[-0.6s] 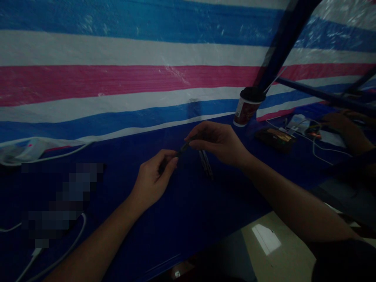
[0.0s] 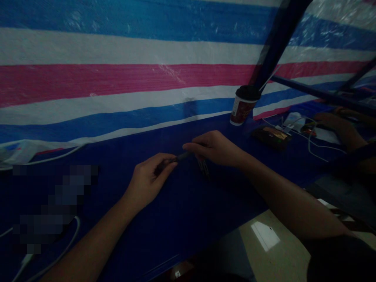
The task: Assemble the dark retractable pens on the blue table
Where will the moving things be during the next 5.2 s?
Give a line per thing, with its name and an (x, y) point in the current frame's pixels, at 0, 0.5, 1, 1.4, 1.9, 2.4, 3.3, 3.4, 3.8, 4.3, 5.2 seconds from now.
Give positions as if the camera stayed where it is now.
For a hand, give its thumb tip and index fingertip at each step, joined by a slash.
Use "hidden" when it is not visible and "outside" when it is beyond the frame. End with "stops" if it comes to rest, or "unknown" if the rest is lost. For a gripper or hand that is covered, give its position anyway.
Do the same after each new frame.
dark retractable pen: (178, 158) (175, 157) (179, 163) (174, 161) (175, 162) (176, 162) (193, 180) (192, 177) (195, 156) (199, 150) (198, 149)
left hand: (177, 164)/(177, 162) (175, 162)/(177, 160) (178, 166)/(181, 164) (176, 164)/(178, 161) (176, 163)/(179, 161) (174, 164)/(176, 161) (187, 175)/(192, 170) (185, 173)/(193, 166) (181, 170)/(190, 159) (181, 170)/(188, 165) (184, 173)/(189, 172)
right hand: (182, 148)/(199, 159) (187, 154)/(189, 153) (186, 148)/(206, 160) (183, 157)/(193, 160) (183, 154)/(196, 163) (182, 153)/(201, 165) (178, 162)/(177, 149) (179, 158)/(179, 147) (185, 139)/(188, 128) (191, 132)/(193, 122) (190, 129)/(194, 122)

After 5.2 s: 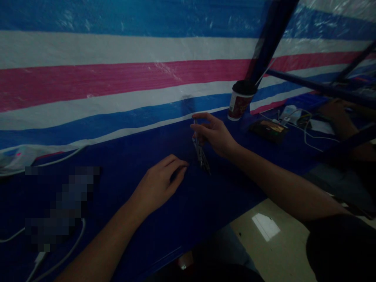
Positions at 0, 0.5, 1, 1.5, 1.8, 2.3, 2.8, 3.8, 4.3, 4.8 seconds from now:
dark retractable pen: (198, 144) (198, 149) (198, 150) (201, 151) (199, 153) (173, 158) stops
dark retractable pen: (205, 160) (205, 160) (205, 160) (205, 160) (205, 160) (205, 160) (194, 170) (196, 132) (190, 138) (185, 142)
left hand: (185, 168)/(190, 167) (185, 169)/(190, 169) (185, 168)/(189, 169) (189, 169)/(192, 169) (189, 169)/(194, 170) (189, 167)/(193, 165) (190, 168)/(190, 164) (193, 171)/(190, 164) (182, 170)/(185, 168) (170, 154)/(164, 136)
right hand: (189, 125)/(194, 119) (190, 127)/(198, 123) (188, 133)/(193, 127) (187, 133)/(192, 129) (187, 136)/(191, 132) (198, 141)/(199, 135) (187, 157)/(182, 149) (191, 130)/(188, 132) (190, 145)/(185, 148) (187, 148)/(197, 157)

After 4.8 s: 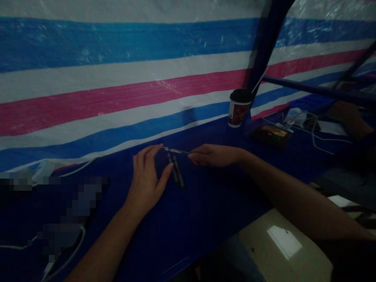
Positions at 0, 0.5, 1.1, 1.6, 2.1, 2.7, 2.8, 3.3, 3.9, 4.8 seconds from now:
dark retractable pen: (184, 153) (186, 167) (182, 161) (181, 162) (180, 159) (180, 151) (181, 150) (180, 153) (178, 162) (180, 163)
left hand: (171, 164)/(165, 147) (174, 169)/(169, 179) (171, 167)/(170, 179) (173, 167)/(171, 179) (171, 166)/(172, 178) (174, 167)/(177, 174) (175, 167)/(178, 172) (175, 168)/(177, 174) (176, 169)/(180, 173) (174, 169)/(180, 172)
right hand: (187, 158)/(197, 167) (187, 172)/(195, 174) (188, 164)/(186, 155) (187, 160)/(192, 158) (188, 151)/(194, 156) (194, 138)/(194, 130) (197, 130)/(198, 124) (195, 134)/(195, 130) (190, 152)/(193, 150) (192, 161)/(206, 164)

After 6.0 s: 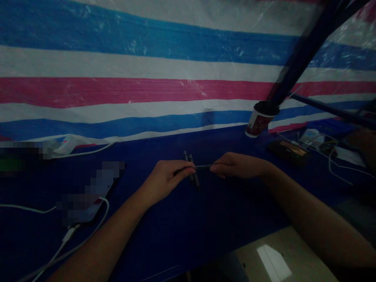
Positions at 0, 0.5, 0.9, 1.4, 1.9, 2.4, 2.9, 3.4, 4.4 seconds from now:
dark retractable pen: (195, 172) (195, 172) (195, 172) (195, 172) (195, 172) (195, 172) (197, 167) (191, 158) (191, 163)
dark retractable pen: (201, 167) (209, 179) (213, 163) (218, 158) (222, 159) (220, 163) (222, 164) (221, 164) (225, 169)
left hand: (194, 170)/(197, 173) (206, 169)/(196, 160) (195, 160)/(190, 155) (194, 161)/(193, 161) (198, 169)/(195, 169) (198, 168)/(190, 170) (200, 171)/(193, 175) (194, 157)/(190, 164) (197, 164)/(189, 162)
right hand: (207, 172)/(224, 179) (207, 183)/(192, 169) (206, 164)/(198, 137) (209, 160)/(204, 139) (203, 155)/(209, 138) (203, 154)/(207, 141) (203, 155)/(207, 141) (204, 152)/(208, 141) (210, 156)/(210, 149)

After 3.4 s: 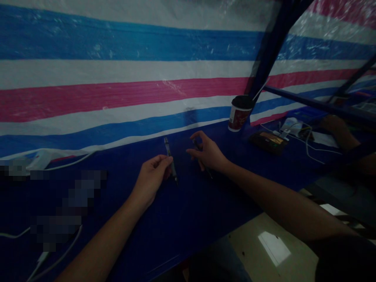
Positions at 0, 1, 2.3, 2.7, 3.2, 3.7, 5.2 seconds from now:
dark retractable pen: (170, 159) (169, 164) (177, 163) (175, 160) (173, 158) (182, 161) (177, 158)
dark retractable pen: (203, 161) (209, 165) hidden (211, 166) stops
left hand: (174, 157)/(172, 165) (177, 164)/(168, 163) (169, 167)/(168, 176) (167, 164)/(168, 174) (166, 163)/(167, 173) (177, 169)/(183, 181) (174, 163)/(177, 167)
right hand: (186, 151)/(190, 139) (194, 154)/(194, 147) (184, 168)/(195, 168) (187, 156)/(192, 158) (189, 149)/(188, 147) (197, 139)/(195, 131) (191, 148)/(198, 152)

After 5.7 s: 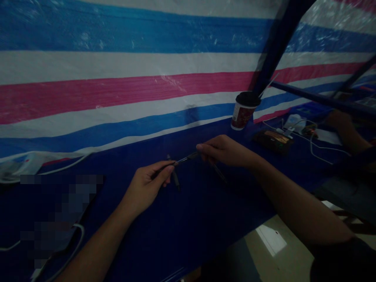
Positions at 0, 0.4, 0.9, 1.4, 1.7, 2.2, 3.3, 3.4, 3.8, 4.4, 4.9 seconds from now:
dark retractable pen: (174, 172) (174, 172) (174, 172) (174, 172) (174, 172) (174, 172) (169, 165) (169, 165) (169, 165) (171, 165) (174, 166)
dark retractable pen: (178, 162) (178, 163) (188, 173) (203, 159) (205, 153) (207, 162) stops
left hand: (174, 166)/(178, 165) (171, 169)/(174, 163) (190, 164)/(180, 168) (179, 161)/(176, 156) (174, 160)/(174, 159) (178, 164)/(175, 163) (175, 161)/(163, 150) (174, 161)/(162, 151) (174, 161)/(162, 151) (178, 164)/(163, 151) (179, 165)/(165, 152)
right hand: (194, 149)/(206, 161) (193, 153)/(209, 163) (188, 180)/(188, 181) (195, 156)/(186, 138) (199, 150)/(193, 133) (196, 154)/(192, 141) (194, 153)/(191, 137) (194, 153)/(191, 138) (194, 152)/(193, 138) (191, 156)/(192, 141) (193, 151)/(192, 140)

